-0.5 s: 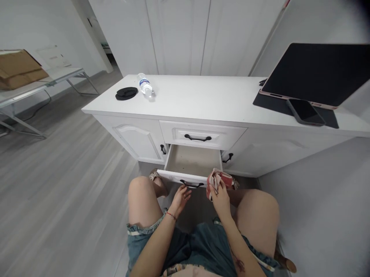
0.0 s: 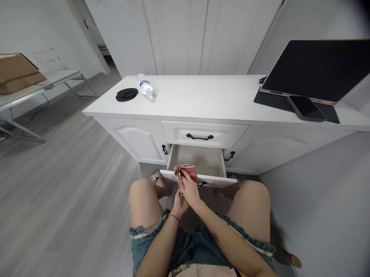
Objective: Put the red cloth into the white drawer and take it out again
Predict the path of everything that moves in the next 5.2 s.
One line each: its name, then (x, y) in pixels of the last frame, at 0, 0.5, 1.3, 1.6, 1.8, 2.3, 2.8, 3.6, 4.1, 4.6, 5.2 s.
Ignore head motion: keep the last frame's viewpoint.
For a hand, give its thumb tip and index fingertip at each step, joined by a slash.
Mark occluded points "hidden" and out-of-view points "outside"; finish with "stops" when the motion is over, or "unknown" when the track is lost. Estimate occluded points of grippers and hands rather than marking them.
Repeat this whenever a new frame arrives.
red and white patterned cloth: (186, 172) (179, 181) (213, 185) (217, 186) (218, 186) (211, 189) (195, 185) (168, 180) (184, 180) (199, 181) (220, 184)
left hand: (182, 185)/(188, 183) (185, 185)/(188, 181) (183, 184)/(188, 184) (183, 184)/(188, 184) (183, 184)/(189, 184) (182, 185)/(188, 184) (178, 187)/(184, 186) (170, 194)/(173, 194) (178, 189)/(182, 189) (183, 184)/(187, 184) (191, 183)/(188, 183)
right hand: (179, 182)/(176, 175) (175, 189)/(169, 181) (212, 193)/(207, 186) (216, 193)/(213, 186) (215, 192)/(213, 185) (209, 185)/(208, 184) (193, 188)/(194, 186) (179, 180)/(178, 176) (194, 182)/(192, 174) (210, 186)/(209, 178) (229, 191)/(230, 184)

